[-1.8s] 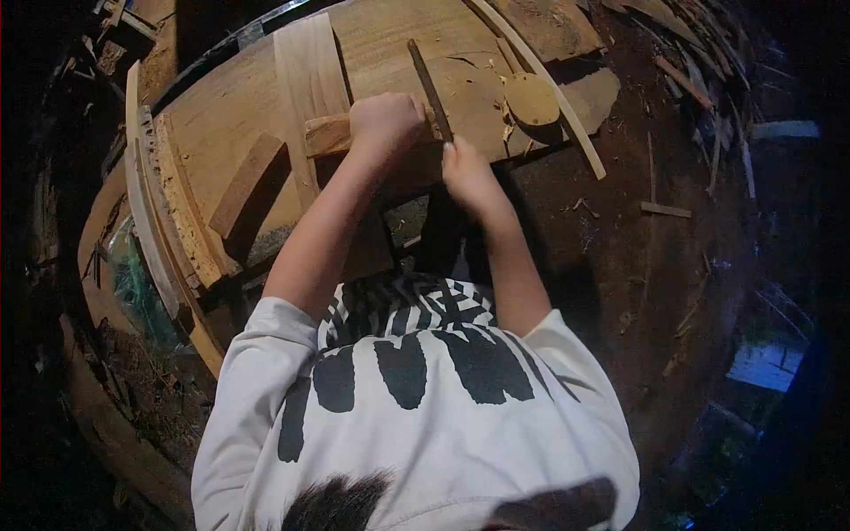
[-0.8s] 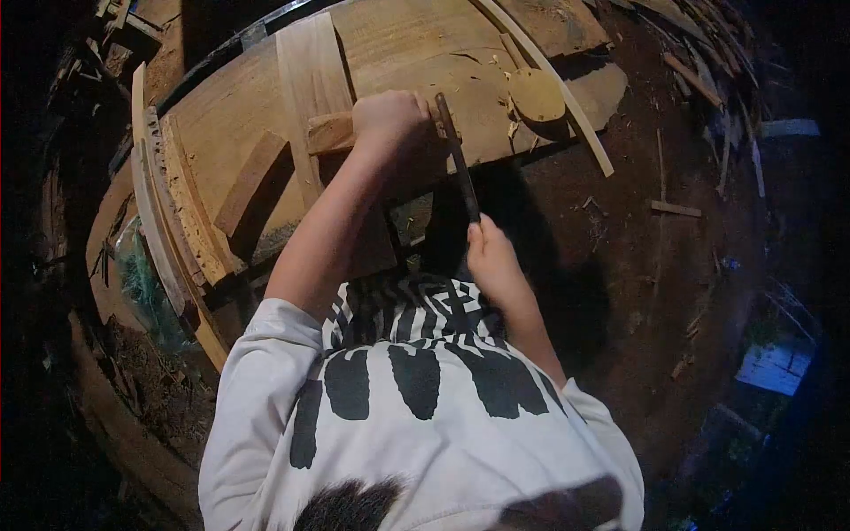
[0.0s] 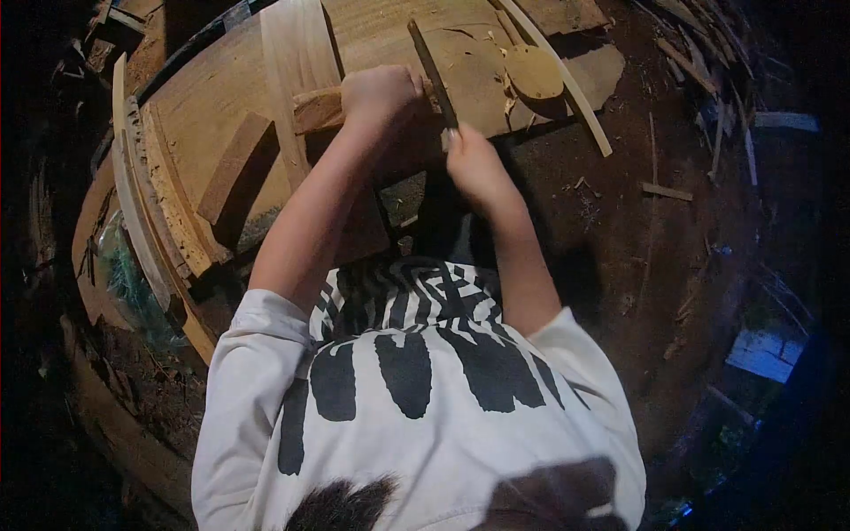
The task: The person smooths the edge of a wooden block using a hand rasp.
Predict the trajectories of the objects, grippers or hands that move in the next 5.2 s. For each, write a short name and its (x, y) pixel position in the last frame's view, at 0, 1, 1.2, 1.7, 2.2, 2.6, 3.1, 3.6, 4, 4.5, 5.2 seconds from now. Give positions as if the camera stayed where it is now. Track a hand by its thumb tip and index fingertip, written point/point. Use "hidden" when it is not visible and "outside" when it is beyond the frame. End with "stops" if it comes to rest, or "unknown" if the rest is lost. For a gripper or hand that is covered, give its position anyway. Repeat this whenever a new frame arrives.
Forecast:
long dark metal rasp: (433, 76) (452, 115) (448, 99) (462, 143) (441, 97) (431, 73) (445, 113) (455, 138) (438, 78) (442, 99) (435, 81)
left hand: (416, 73)/(397, 91) (413, 69)/(397, 87) (415, 74)/(403, 83) (401, 70)/(391, 84) (408, 68)/(393, 85) (409, 67)/(393, 84) (405, 70)/(393, 83) (396, 75)/(388, 78) (400, 78)/(395, 80) (402, 78)/(396, 83) (403, 69)/(393, 81)
right hand: (452, 132)/(451, 137) (470, 179)/(472, 175) (466, 167)/(466, 170) (489, 212)/(490, 214) (462, 160)/(462, 162) (448, 130)/(447, 135) (464, 180)/(463, 179) (471, 206)/(469, 205) (449, 140)/(453, 142) (454, 165)/(456, 166) (446, 142)/(449, 147)

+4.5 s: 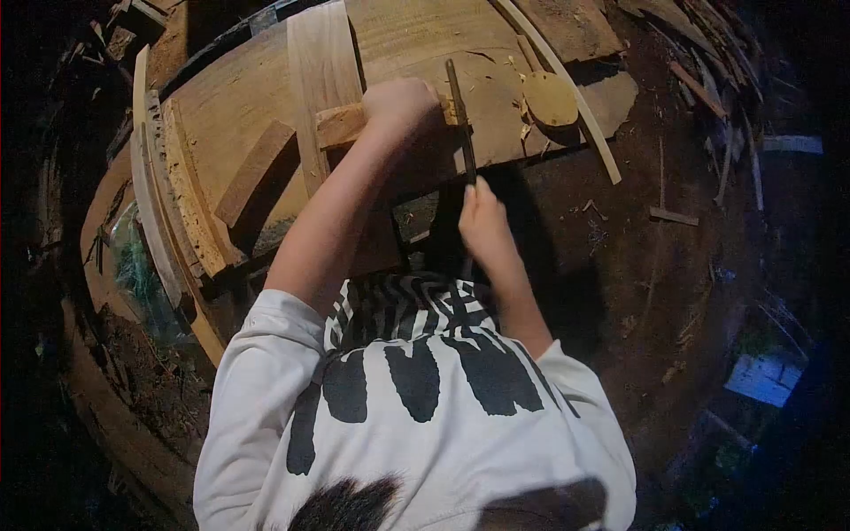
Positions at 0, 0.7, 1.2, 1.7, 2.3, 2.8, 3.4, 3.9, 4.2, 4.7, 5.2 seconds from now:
long dark metal rasp: (462, 122) (457, 104) (464, 141) (458, 107) (452, 97) (466, 142) (472, 155) (464, 118) (476, 150) (472, 138) (453, 91)
right hand: (470, 188)/(472, 188) (465, 165)/(467, 169) (474, 209)/(476, 206) (472, 169)/(474, 172) (467, 154)/(468, 161) (484, 209)/(481, 207) (485, 221)/(484, 225) (480, 176)/(481, 182) (495, 221)/(494, 225) (491, 201)/(488, 206) (469, 143)/(468, 148)

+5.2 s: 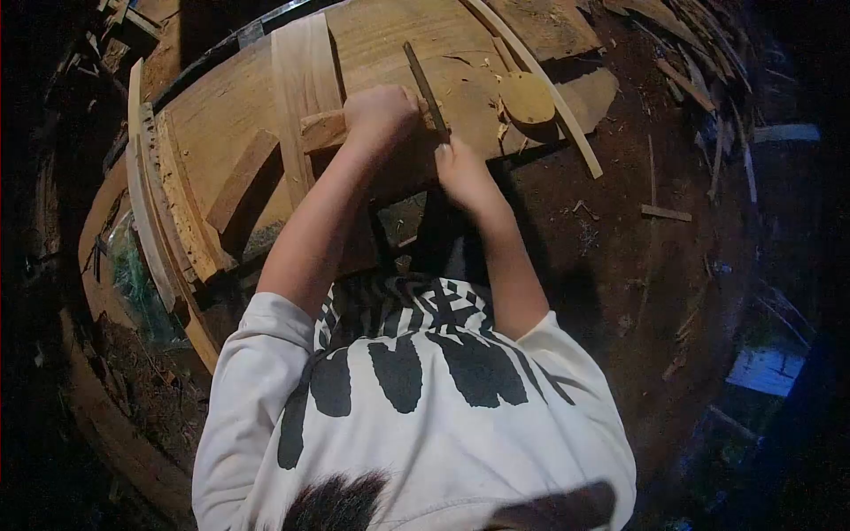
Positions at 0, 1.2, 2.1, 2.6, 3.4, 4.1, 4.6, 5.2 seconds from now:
long dark metal rasp: (428, 94) (429, 96) (429, 98) (424, 82) (447, 149) (434, 117) (444, 146) (443, 148)
left hand: (409, 97)/(396, 109) (412, 93)/(398, 104) (414, 97)/(400, 107) (410, 96)/(400, 107) (400, 78)/(387, 90) (410, 94)/(395, 108) stops
right hand: (445, 144)/(444, 149) (447, 147)/(450, 152) (447, 150)/(447, 155) (439, 134)/(440, 142) (470, 213)/(470, 218) (452, 177)/(452, 186) (460, 207)/(460, 216) (457, 211)/(457, 214)

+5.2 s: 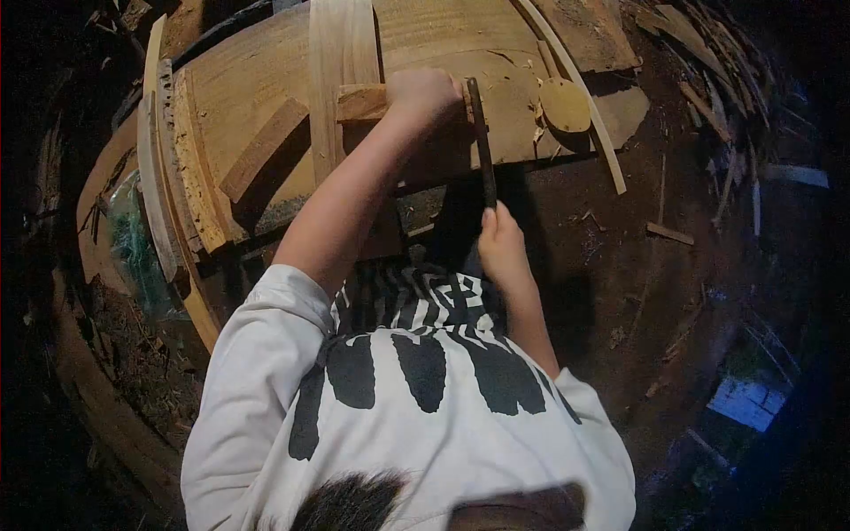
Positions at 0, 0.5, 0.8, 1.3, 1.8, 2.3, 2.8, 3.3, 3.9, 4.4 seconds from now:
long dark metal rasp: (482, 143) (478, 113) (479, 133) (483, 151) (476, 106) (474, 95) (488, 158) (484, 150) (476, 110) (473, 95)
right hand: (489, 209)/(487, 212) (482, 174)/(478, 179) (482, 199)/(479, 200) (487, 220)/(483, 225) (485, 165)/(482, 169) (479, 151)/(479, 158) (493, 225)/(488, 227) (491, 217)/(487, 219) (481, 174)/(480, 173) (481, 151)/(480, 155)

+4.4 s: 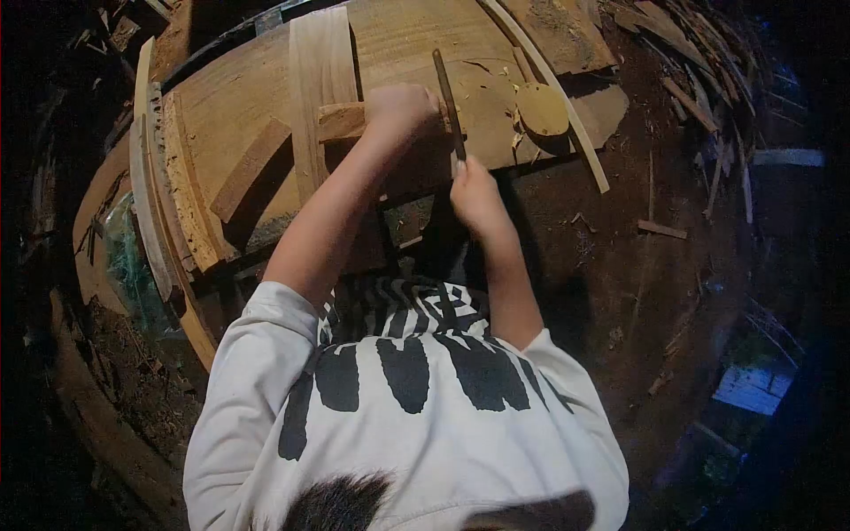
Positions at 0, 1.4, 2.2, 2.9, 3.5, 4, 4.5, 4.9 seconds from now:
long dark metal rasp: (449, 106) (448, 99) (452, 105) (456, 153) (450, 109) (445, 96) (452, 143) (457, 146)
left hand: (431, 96)/(417, 107) (433, 97)/(417, 107) (428, 100)/(416, 110) (423, 82)/(410, 93) stops
right hand: (460, 161)/(460, 164) (458, 154)/(459, 157) (456, 164)/(456, 170) (461, 218)/(464, 216) (458, 165)/(457, 169) (456, 150)/(456, 157) (453, 208)/(456, 208) (469, 209)/(466, 211)

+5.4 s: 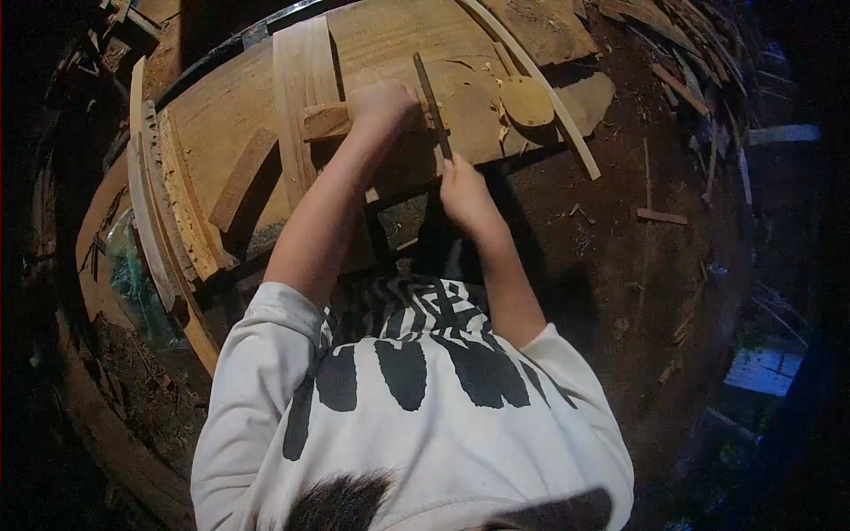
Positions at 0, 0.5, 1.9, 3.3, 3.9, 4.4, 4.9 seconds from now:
long dark metal rasp: (433, 108) (430, 100) (428, 89) (431, 95) (429, 83) (433, 94) (461, 168)
right hand: (447, 162)/(446, 160) (444, 152)/(445, 152) (440, 138)/(439, 144) (444, 144)/(444, 150) (444, 129)/(445, 133) (453, 145)/(453, 148) (479, 233)/(478, 232)

